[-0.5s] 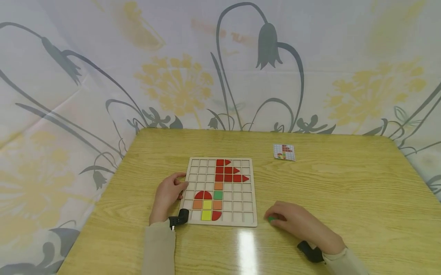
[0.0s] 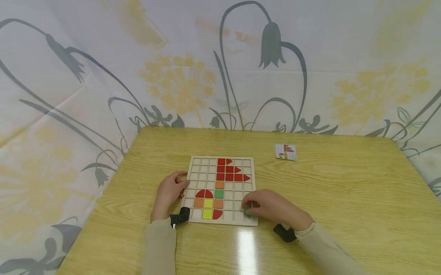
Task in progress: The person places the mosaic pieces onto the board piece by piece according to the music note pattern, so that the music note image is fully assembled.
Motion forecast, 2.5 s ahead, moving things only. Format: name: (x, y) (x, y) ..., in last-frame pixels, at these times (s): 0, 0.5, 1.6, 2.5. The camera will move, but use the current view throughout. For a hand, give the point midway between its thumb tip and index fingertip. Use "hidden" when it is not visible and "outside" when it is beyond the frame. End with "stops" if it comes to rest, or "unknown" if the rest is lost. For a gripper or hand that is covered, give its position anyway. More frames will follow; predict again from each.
green mosaic piece: (247, 212) (216, 207) (196, 214) hidden
right hand: (245, 210) (216, 205) (196, 210) unknown

